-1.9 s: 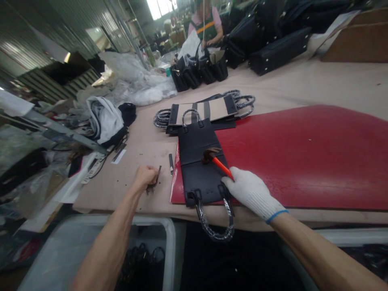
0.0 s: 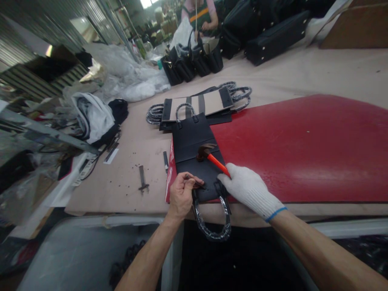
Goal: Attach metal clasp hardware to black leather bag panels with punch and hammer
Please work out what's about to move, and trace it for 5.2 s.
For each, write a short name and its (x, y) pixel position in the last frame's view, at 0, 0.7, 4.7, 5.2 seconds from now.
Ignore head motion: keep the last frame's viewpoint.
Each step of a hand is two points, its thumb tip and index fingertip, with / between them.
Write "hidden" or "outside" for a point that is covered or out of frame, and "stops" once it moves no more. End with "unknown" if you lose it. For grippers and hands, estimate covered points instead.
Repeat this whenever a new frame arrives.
black leather bag panel with wrapped handles: (197, 157) (197, 157) outside outside
thin round metal hole punch: (194, 180) (199, 183) (150, 173) (150, 173)
left hand: (193, 176)/(194, 179) (200, 184)/(205, 185) outside unknown
right hand: (222, 175)/(228, 176) (224, 171)/(230, 178) (146, 227)/(147, 220) (156, 243)/(153, 233)

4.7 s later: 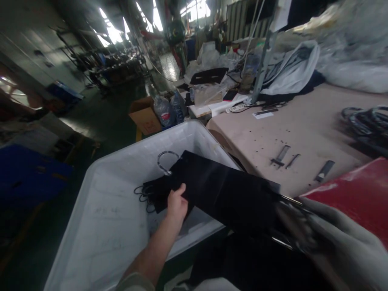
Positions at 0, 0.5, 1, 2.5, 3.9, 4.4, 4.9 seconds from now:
black leather bag panel with wrapped handles: (224, 192) (194, 205) hidden hidden hidden hidden hidden
black bag panel with clasp and beige lining: hidden outside outside outside outside (377, 209) outside
right hand: (300, 206)/(293, 199) (256, 208)/(252, 199) outside outside outside outside outside

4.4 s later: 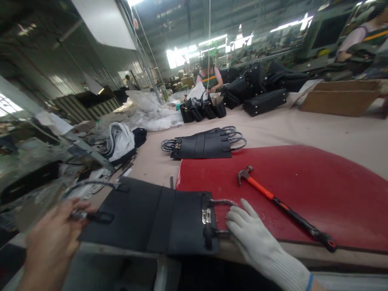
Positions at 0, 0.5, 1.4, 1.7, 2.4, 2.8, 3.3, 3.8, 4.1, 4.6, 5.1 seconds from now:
black bag panel with clasp and beige lining: (155, 217) (215, 186) (210, 179) stops
T-shaped metal punch with white band: (148, 197) (148, 197) (148, 197) (148, 197) (148, 199) (169, 194) (167, 205) (178, 203) (182, 203) (184, 202) (188, 200)
left hand: (82, 200)/(82, 200) (192, 153)/(192, 156) (195, 195)/(196, 190) (150, 195)/(146, 197) (154, 201)/(151, 201) (178, 197)/(171, 194) (177, 207)/(176, 203) (187, 205)/(187, 202) (190, 206)/(191, 203) (192, 206)/(193, 202) (195, 205)/(196, 202)
right hand: (232, 232)/(225, 227) (221, 249)/(220, 249) (221, 209)/(219, 194) stops

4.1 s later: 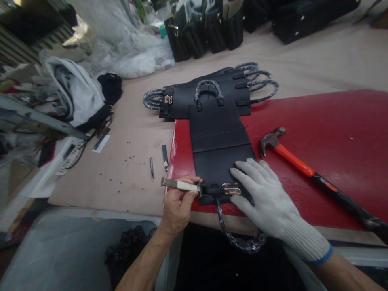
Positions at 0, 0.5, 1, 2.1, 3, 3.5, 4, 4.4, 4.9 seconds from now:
claw hammer with orange and black handle: (313, 175) (313, 175) (313, 175) (309, 178) (312, 227) (319, 182) (314, 184) stops
T-shaped metal punch with white band: (181, 185) (184, 184) (190, 184) (199, 189) (207, 189) (207, 187) (207, 191) (175, 181) (234, 175)
left hand: (193, 189)/(194, 184) (196, 188)/(196, 182) (200, 188)/(202, 183) (204, 191)/(210, 186) (207, 191)/(212, 188) (207, 191)/(212, 186) (206, 191)/(211, 186) (192, 181)/(194, 174) (242, 181)/(238, 176)
right hand: (235, 191)/(233, 171) (236, 192)/(232, 172) (236, 192)/(232, 172) (298, 171)/(296, 174) (331, 272)/(353, 280) (321, 198)/(324, 204) (234, 194)/(234, 174) (247, 199)/(247, 171) (265, 206)/(263, 187)

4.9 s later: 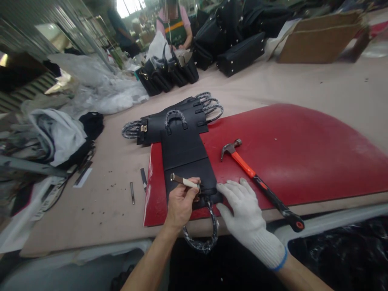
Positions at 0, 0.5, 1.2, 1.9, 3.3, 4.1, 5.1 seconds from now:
black bag panel with clasp and beige lining: (186, 163) (186, 163) (186, 163) (186, 163) (186, 163) (186, 176) (186, 176)
T-shaped metal punch with white band: (185, 181) (184, 186) (187, 186) (186, 184) (187, 184) (184, 197) (179, 191)
left hand: (198, 185)/(199, 182) (197, 188)/(197, 186) (197, 189)/(198, 186) (195, 188)/(197, 184) (197, 190)/(198, 185) (199, 205)/(198, 201) (192, 200)/(192, 197)
right hand: (222, 202)/(217, 187) (220, 198)/(217, 190) (220, 199)/(216, 194) (219, 199)/(215, 191) (218, 205)/(216, 191) (210, 222)/(206, 213) (205, 222)/(200, 213)

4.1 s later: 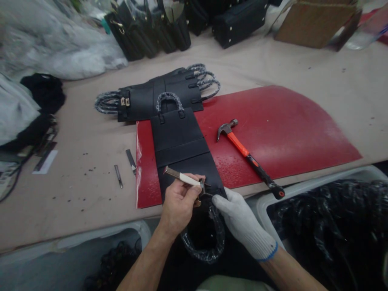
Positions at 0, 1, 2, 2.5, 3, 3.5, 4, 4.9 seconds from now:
claw hammer with orange and black handle: (248, 156) (248, 156) (248, 156) (248, 156) (248, 156) (248, 156) (247, 158) (314, 183)
black bag panel with clasp and beige lining: (183, 157) (182, 157) (181, 156) (177, 150) stops
T-shaped metal punch with white band: (184, 178) (179, 172) (184, 170) (188, 157) (191, 165) (195, 168) (199, 169) (204, 166)
left hand: (201, 184)/(198, 181) (195, 179)/(193, 177) (198, 180)/(198, 175) (197, 168)/(200, 165) (198, 173)/(202, 168) (201, 175)/(205, 172) (204, 177)/(207, 172) (205, 177)/(208, 175)
right hand: (212, 199)/(205, 191) (207, 200)/(200, 192) (206, 194)/(203, 190) (204, 187)/(206, 190) (219, 198)/(222, 207) (261, 173)/(267, 161) (253, 169)/(249, 156) (313, 200)/(299, 201)

